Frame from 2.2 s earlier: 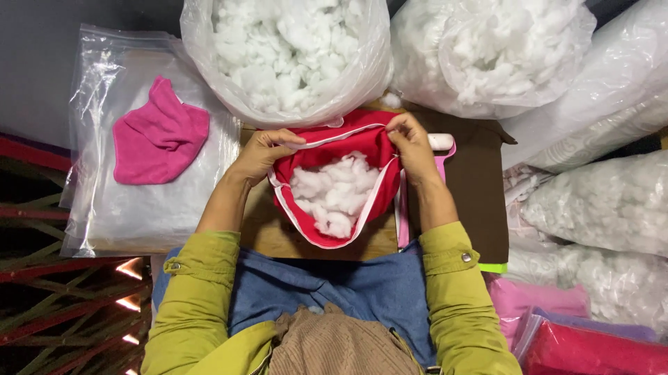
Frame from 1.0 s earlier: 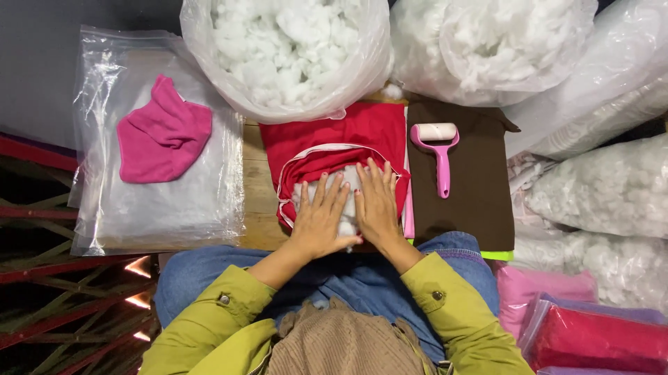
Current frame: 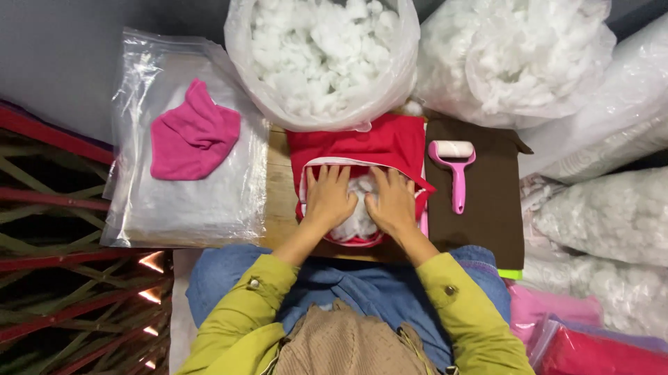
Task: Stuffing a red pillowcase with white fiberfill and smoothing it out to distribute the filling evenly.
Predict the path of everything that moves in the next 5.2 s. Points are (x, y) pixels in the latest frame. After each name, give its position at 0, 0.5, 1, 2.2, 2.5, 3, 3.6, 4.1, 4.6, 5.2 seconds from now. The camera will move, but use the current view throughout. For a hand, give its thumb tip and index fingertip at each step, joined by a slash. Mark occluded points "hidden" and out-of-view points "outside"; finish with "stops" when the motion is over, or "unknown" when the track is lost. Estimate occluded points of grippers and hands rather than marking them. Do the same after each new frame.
handful of white fiberfill: hidden (319, 81) (339, 87) (362, 197) (352, 201) hidden hidden hidden hidden hidden
handful of white fiberfill: hidden hidden hidden hidden hidden hidden (347, 69) (343, 74) (368, 195) (353, 200)
left hand: (353, 196)/(349, 165) (320, 105)/(301, 69) (318, 76)/(326, 71) (344, 213)/(356, 181) (351, 184)/(356, 157) (347, 180)/(351, 160) (342, 111)/(341, 98) (307, 76)/(322, 50) (333, 189)/(348, 151) (344, 199)/(350, 183)
right hand: (367, 197)/(372, 169) (343, 67)/(320, 53) (360, 73)/(350, 62) (378, 214)/(376, 175) (362, 186)/(365, 157) (355, 199)/(355, 167) (360, 87)/(358, 80) (371, 56)/(359, 46) (395, 174)/(387, 159) (357, 196)/(349, 190)

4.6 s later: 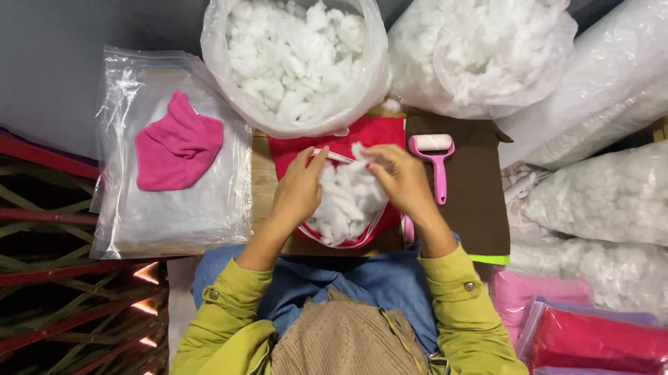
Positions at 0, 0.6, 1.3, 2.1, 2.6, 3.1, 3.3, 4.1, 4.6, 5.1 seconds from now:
red zippered pillowcase: (338, 179) (340, 178) (340, 181) (339, 179) (345, 153) (328, 172) (328, 173) (339, 173) (338, 180) (337, 185)
handful of white fiberfill: (347, 190) (337, 197) (333, 199) hidden hidden hidden hidden hidden hidden hidden
left hand: (314, 186)/(325, 148) (329, 197)/(334, 180) (331, 213)/(326, 180) (310, 203)/(284, 182) (249, 136)/(251, 126) (370, 190)/(371, 180) (368, 186)/(367, 176) (326, 175)/(323, 175) (383, 206)/(374, 194) (371, 205)/(364, 202)
right hand: (371, 167)/(361, 153) (339, 192)/(332, 186) (340, 196)/(343, 169) (404, 198)/(394, 171) (445, 145)/(447, 132) (391, 172)/(389, 160) (381, 183)/(383, 171) (416, 168)/(417, 163) (396, 191)/(397, 186) (384, 207)/(383, 203)

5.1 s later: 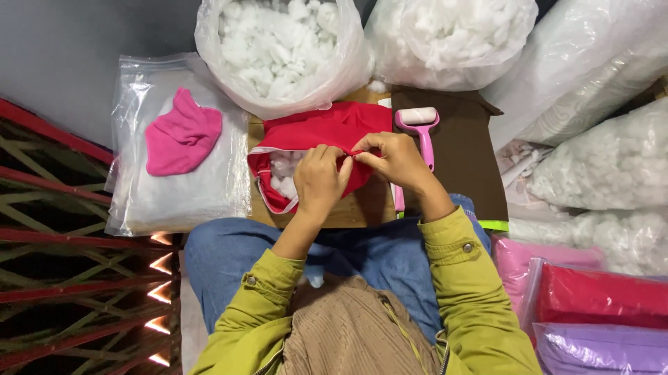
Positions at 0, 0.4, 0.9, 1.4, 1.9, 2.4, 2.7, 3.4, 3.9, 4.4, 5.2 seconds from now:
red zippered pillowcase: (318, 149) (312, 160) (344, 136) (328, 150) (327, 181) (330, 185) (329, 183) (332, 184) (328, 148) (326, 177) (323, 170)
left hand: (348, 160)/(340, 157) (337, 169)/(336, 168) (241, 125)/(244, 125) (220, 177)/(218, 178) (324, 206)/(316, 186) (321, 170)/(307, 149) (324, 163)/(311, 139) (307, 176)/(291, 142) (261, 107)/(221, 88) (308, 194)/(298, 188) (321, 155)/(303, 134)
right hand: (355, 156)/(355, 152) (353, 168)/(351, 164) (454, 116)/(452, 113) (453, 156)/(452, 153) (335, 192)/(340, 171) (333, 164)/(341, 142) (335, 152)/(341, 131) (385, 156)/(423, 111) (419, 94)/(443, 77) (360, 184)/(368, 176) (334, 144)/(338, 124)

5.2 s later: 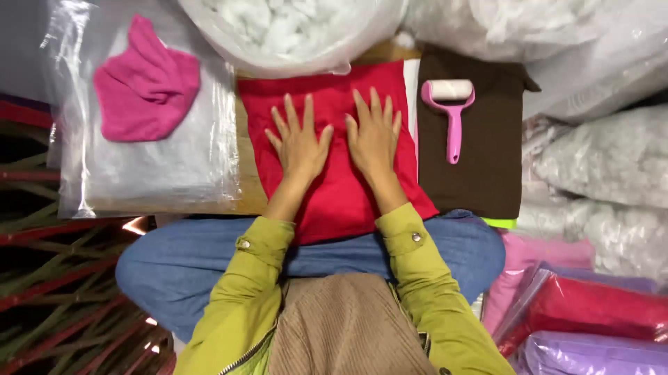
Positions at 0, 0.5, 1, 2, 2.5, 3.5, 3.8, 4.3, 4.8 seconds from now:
red zippered pillowcase: (332, 149) (333, 145) (331, 145) (361, 145) (358, 140) (333, 130) (335, 133) (339, 126) (337, 125)
left hand: (330, 129)/(309, 99) (334, 167)/(324, 137) (323, 170)/(321, 148) (236, 148)/(252, 129) (257, 113)/(233, 113) (317, 139)/(294, 115) (324, 130)/(307, 110) (327, 116)/(316, 90) (327, 163)/(321, 144)
right hand: (348, 118)/(356, 92) (346, 154)/(349, 126) (358, 167)/(362, 145) (474, 180)/(454, 142) (466, 120)/(451, 91) (371, 127)/(378, 107) (358, 117)/(369, 97) (357, 112)/(366, 85) (346, 173)/(343, 166)

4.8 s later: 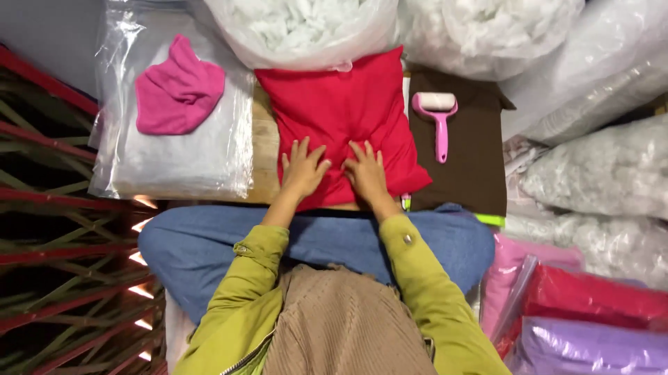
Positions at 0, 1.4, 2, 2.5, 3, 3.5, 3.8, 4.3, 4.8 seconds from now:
red zippered pillowcase: (339, 130) (360, 114) (360, 123) (345, 115) (336, 110) (342, 115) (341, 117) (344, 117) (349, 112)
left hand: (329, 162)/(324, 147) (352, 139)/(352, 138) (349, 137)/(349, 135) (265, 82)/(266, 85) (320, 118)/(319, 124) (328, 140)/(329, 143) (328, 149)/(328, 152) (344, 155)/(364, 145) (344, 135)/(351, 136)
right hand: (345, 173)/(343, 167) (356, 142)/(359, 141) (349, 143)/(350, 145) (427, 111)/(428, 112) (361, 144)/(371, 109) (346, 145)/(346, 140) (344, 157)/(348, 161) (354, 154)/(356, 153) (353, 163)/(355, 164)

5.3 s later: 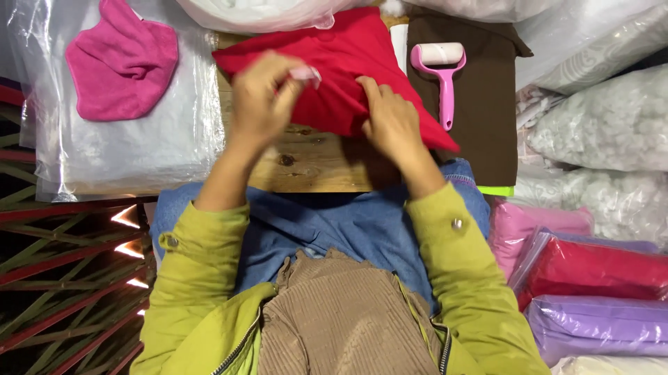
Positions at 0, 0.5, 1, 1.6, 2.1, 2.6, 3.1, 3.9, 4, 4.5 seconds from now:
red zippered pillowcase: (334, 75) (374, 33) (340, 81) (348, 84) (347, 85) (348, 85) (327, 74) (316, 91) (319, 89) (323, 76)
left hand: (307, 70)/(310, 76) (272, 64)/(266, 58) (291, 118)/(295, 110) (326, 131)/(331, 126) (324, 134)/(325, 128) (320, 122)/(320, 122) (237, 73)/(240, 72) (253, 87)/(242, 75) (272, 93)/(266, 76) (232, 91)/(245, 86)
right hand: (375, 123)/(363, 79) (454, 60)/(441, 36) (402, 82)/(395, 78) (329, 123)/(327, 116) (324, 125)/(325, 117) (343, 125)/(342, 120) (445, 88)/(447, 89) (352, 143)/(344, 121) (335, 136)/(326, 128) (430, 54)/(434, 54)

